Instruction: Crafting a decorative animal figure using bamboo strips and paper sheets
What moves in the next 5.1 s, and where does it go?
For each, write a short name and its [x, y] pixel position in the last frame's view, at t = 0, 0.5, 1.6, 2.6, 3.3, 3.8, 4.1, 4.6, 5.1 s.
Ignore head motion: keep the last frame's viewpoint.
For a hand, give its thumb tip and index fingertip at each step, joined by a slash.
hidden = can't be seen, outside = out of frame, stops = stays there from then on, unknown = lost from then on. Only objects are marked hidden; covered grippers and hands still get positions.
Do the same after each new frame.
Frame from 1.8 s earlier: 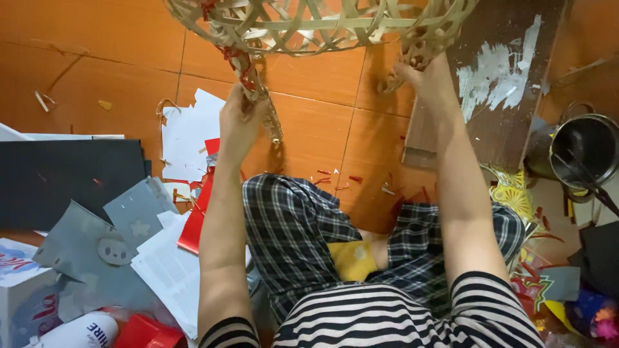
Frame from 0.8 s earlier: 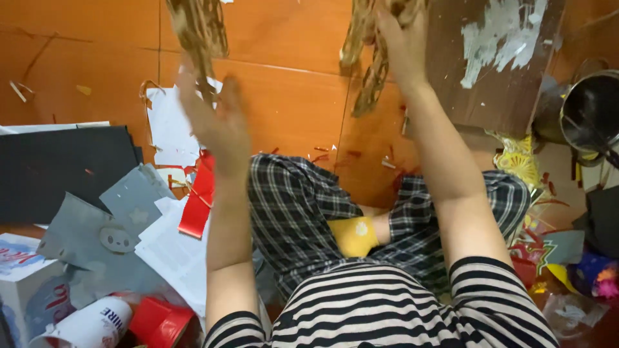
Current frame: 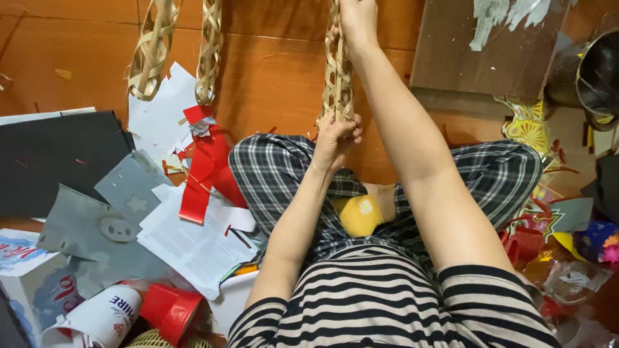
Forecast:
woven bamboo animal frame: [337, 58] [313, 65] [343, 57] stops
thin red plastic tie: hidden hidden hidden [263, 203] [418, 206] [388, 168] [350, 140] [358, 140] [373, 134]
left hand: [356, 122]/[346, 109] [353, 119]/[336, 90] [202, 131]/[189, 142] [262, 213]/[265, 207] [319, 220]/[321, 220] [333, 141]/[334, 134] [341, 141]/[344, 134] [350, 148]/[347, 145] [354, 153]/[353, 148]
right hand: outside outside/[329, 3] [408, 80]/[395, 79] [278, 220]/[259, 204] [467, 202]/[461, 208] [398, 175]/[399, 168] [358, 144]/[366, 136] [368, 145]/[363, 142] [387, 134]/[381, 132]

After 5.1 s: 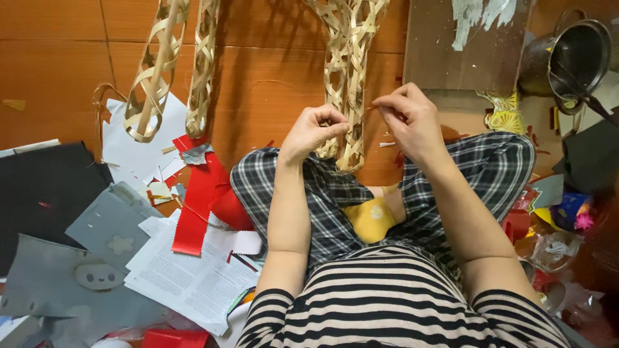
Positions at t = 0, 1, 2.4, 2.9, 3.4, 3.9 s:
thin red plastic tie: [366, 110] [336, 105] [341, 79] [337, 88] [348, 80] [333, 60]
left hand: [348, 132]/[346, 128] [322, 100]/[323, 102] [344, 108]/[342, 104] [333, 111]/[330, 112] [347, 103]/[351, 110] [354, 114]/[353, 109]
right hand: [380, 108]/[374, 107] [361, 128]/[365, 122] [352, 116]/[347, 104] [376, 101]/[373, 99] [353, 110]/[353, 108] [351, 115]/[352, 112]

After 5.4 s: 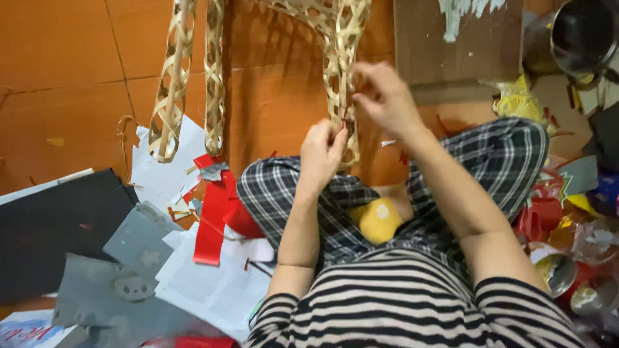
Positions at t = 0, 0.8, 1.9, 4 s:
thin red plastic tie: [347, 106] [298, 61] [298, 61] hidden
left hand: [344, 134]/[338, 140] [282, 127]/[302, 123] [274, 118]/[276, 113] [37, 40]/[6, 52]
right hand: [358, 95]/[348, 68] [514, 165]/[515, 157] [535, 232]/[530, 215] [523, 192]/[536, 176]

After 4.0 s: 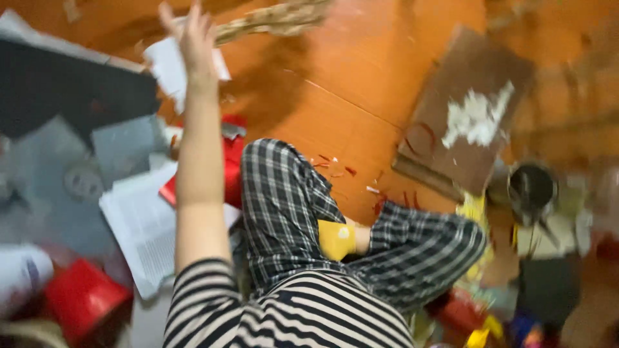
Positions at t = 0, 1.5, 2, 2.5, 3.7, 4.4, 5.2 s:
stack of printed white sheets: [145, 227] [145, 227] [145, 227] [145, 227] [191, 220] [201, 203] [177, 215]
gray-blue paper with star print: [131, 148] [131, 148] [131, 148] [131, 148] [131, 148] [131, 148] [137, 167]
left hand: [196, 10]/[162, 3] [387, 210]/[405, 205] [342, 180]/[345, 171] [256, 192]/[249, 182] [189, 221]/[185, 207] [192, 209]/[181, 197] [165, 158]/[160, 157]
right hand: [493, 334]/[508, 325] [440, 261]/[452, 256] [492, 299]/[492, 287] [447, 202]/[455, 196] [441, 175]/[447, 172] [434, 168]/[442, 164] [426, 184]/[432, 179]

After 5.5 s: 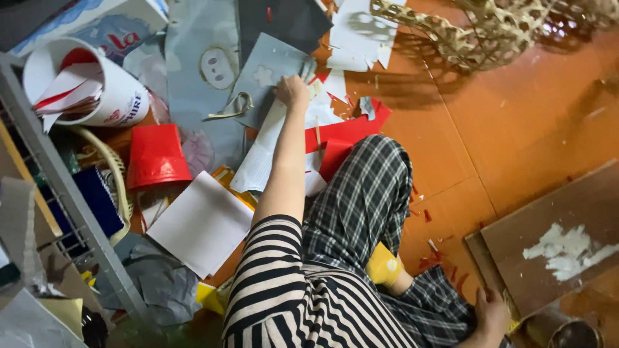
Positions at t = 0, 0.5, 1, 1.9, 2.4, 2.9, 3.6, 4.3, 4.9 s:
gray-blue paper with star print: [273, 77] [322, 30] [469, 248] [533, 284] [525, 281] [517, 271] [510, 299] [509, 303] [504, 303]
wooden board with white patch: [556, 246] [556, 246] [556, 246] [583, 249] [584, 253] [577, 246] [535, 192] [554, 197] [559, 199]
left hand: [297, 79]/[298, 83] [323, 62]/[310, 44] [489, 237]/[521, 212] [501, 230]/[498, 221] [492, 228]/[490, 223] [482, 222]/[479, 216] [443, 165]/[442, 158] [457, 167]/[457, 160] [457, 165]/[457, 159]
right hand: [480, 287]/[487, 288] [476, 282]/[481, 279] [525, 304]/[504, 267] [576, 317]/[563, 316] [569, 315]/[555, 313] [566, 307]/[553, 308] [562, 334]/[573, 320] [561, 345]/[576, 340] [559, 343]/[575, 333]

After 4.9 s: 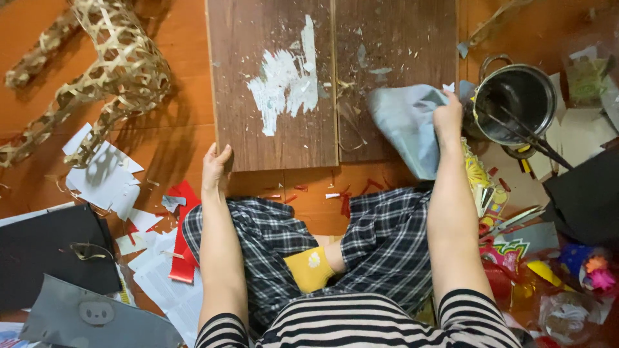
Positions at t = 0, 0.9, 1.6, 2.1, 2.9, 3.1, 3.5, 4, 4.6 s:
gray-blue paper with star print: [411, 126] [324, 184] stops
wooden board with white patch: [274, 82] [179, 90] [282, 70] [288, 69] [285, 89] stops
speckled brown wooden board: [397, 68] [397, 68] [397, 68] [409, 52] [432, 55] [448, 46] [435, 59] [385, 97] [527, 213]
left hand: [230, 146]/[226, 143] [177, 175]/[165, 166] [252, 137]/[247, 134] [258, 139]/[250, 133] [298, 138]/[302, 130] [353, 127]/[348, 119] [361, 118]/[355, 123] [282, 162]/[286, 149] [340, 192]/[333, 204]
right hand: [441, 112]/[440, 91] [299, 166]/[294, 148] [397, 97]/[401, 88] [412, 92]/[418, 84] [453, 104]/[461, 99] [435, 127]/[449, 109] [431, 132]/[447, 121] [427, 142]/[419, 135] [412, 224]/[411, 199]

